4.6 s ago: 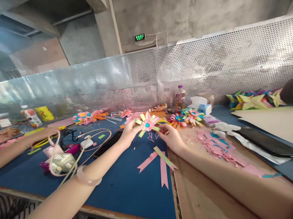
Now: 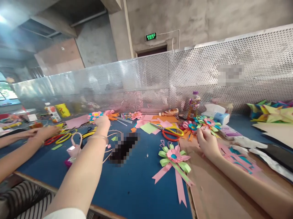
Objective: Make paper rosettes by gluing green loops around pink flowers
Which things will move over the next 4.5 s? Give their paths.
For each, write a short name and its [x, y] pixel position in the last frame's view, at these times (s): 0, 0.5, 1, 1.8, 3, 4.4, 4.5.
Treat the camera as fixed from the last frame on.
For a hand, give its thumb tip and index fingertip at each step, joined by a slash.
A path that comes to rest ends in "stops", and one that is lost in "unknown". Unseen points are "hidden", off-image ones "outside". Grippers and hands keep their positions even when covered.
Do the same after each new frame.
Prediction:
yellow hot glue gun: [89, 134] hidden hidden [174, 111] [174, 111] [166, 130] [166, 130]
small pink folded paper petal: hidden hidden [186, 125] [157, 144] hidden [143, 122] [143, 122]
right hand: [197, 130]/[194, 136] [197, 129]/[194, 137] [183, 128]/[180, 136] [164, 111]/[163, 114] [166, 114]/[165, 117] [159, 136]/[159, 145] [159, 135]/[159, 145]

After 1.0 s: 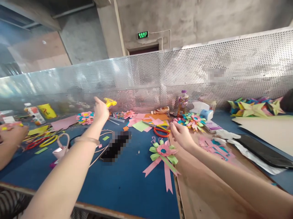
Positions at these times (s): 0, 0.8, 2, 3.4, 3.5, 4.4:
yellow hot glue gun: hidden [163, 109] [163, 109] [155, 127] stops
small pink folded paper petal: [174, 122] [148, 141] hidden [134, 120] stops
right hand: [171, 124]/[169, 132] [153, 110]/[153, 112] [156, 112]/[155, 115] [148, 133]/[150, 142] [148, 133]/[150, 142] [148, 135]/[150, 144]

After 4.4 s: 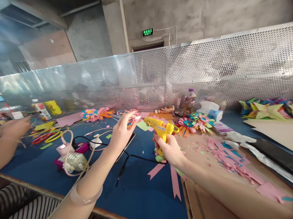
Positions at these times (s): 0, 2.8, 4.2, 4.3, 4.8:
pink paper flower with green loops and blue center: [161, 156] [161, 156] [179, 136] [180, 136] [184, 136]
yellow hot glue gun: [161, 128] hidden [105, 125] stops
small pink folded paper petal: [138, 117] [112, 109] [156, 135] [157, 137] [161, 141]
left hand: [137, 121]/[136, 112] [113, 112]/[103, 105] [156, 139]/[154, 131] [157, 140]/[155, 133] [160, 142]/[158, 134]

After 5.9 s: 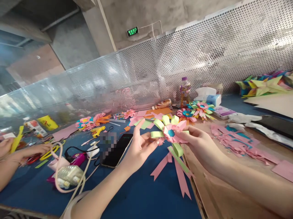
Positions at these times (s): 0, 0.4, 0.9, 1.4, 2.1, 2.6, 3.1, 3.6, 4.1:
pink paper flower with green loops and blue center: [171, 133] [174, 130] [174, 131] [174, 134] [175, 135] stops

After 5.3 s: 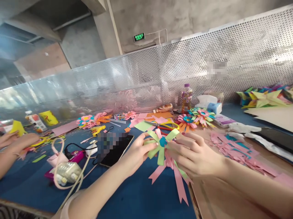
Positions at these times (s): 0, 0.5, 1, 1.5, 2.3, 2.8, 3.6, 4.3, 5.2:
pink paper flower with green loops and blue center: [163, 142] [167, 149] [169, 154] [170, 156] [170, 156] [170, 154] [169, 154] [169, 155] [167, 148]
small pink folded paper petal: [158, 133] [165, 139] [169, 143] [170, 144] [171, 145] [170, 143] [170, 142] [171, 143] [167, 140]
left hand: [158, 143]/[157, 135] [161, 150]/[157, 132] [164, 154]/[158, 130] [165, 155]/[159, 129] [166, 155]/[160, 129] [165, 153]/[158, 129] [165, 152]/[157, 128] [166, 154]/[159, 128] [162, 148]/[154, 125]
right hand: [180, 158]/[167, 157] [171, 141]/[169, 137] [168, 149]/[166, 145] [170, 150]/[169, 149] [169, 151]/[170, 150] [169, 146]/[167, 146] [169, 147]/[165, 148] [169, 149]/[167, 149] [170, 147]/[165, 133]

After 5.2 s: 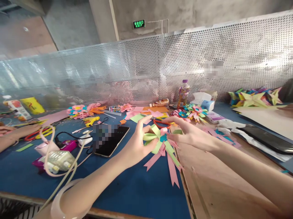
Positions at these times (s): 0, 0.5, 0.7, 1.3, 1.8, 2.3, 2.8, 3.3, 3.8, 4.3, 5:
pink paper flower with green loops and blue center: [163, 138] [162, 130] [162, 137] [158, 137] [159, 136] [160, 135] [160, 135] [160, 135] [160, 136] [160, 137] [164, 137]
small pink folded paper petal: [164, 131] [160, 134] [158, 145] [158, 148] [158, 148] [159, 145] [159, 146] [158, 146] [158, 147] [160, 145] [163, 145]
left hand: [158, 138]/[152, 117] [155, 137]/[150, 115] [147, 126]/[151, 124] [153, 130]/[152, 124] [154, 129]/[155, 124] [160, 136]/[163, 136] [160, 139]/[160, 135] [160, 139]/[159, 135] [160, 140]/[159, 135] [148, 128]/[146, 128] [161, 180]/[165, 159]
right hand: [167, 137]/[161, 124] [170, 135]/[170, 134] [172, 139]/[170, 137] [178, 131]/[171, 122] [164, 133]/[161, 138] [166, 132]/[164, 136] [166, 132]/[165, 137] [166, 133]/[166, 138] [166, 133]/[165, 139] [163, 133]/[168, 141] [179, 198]/[167, 162]

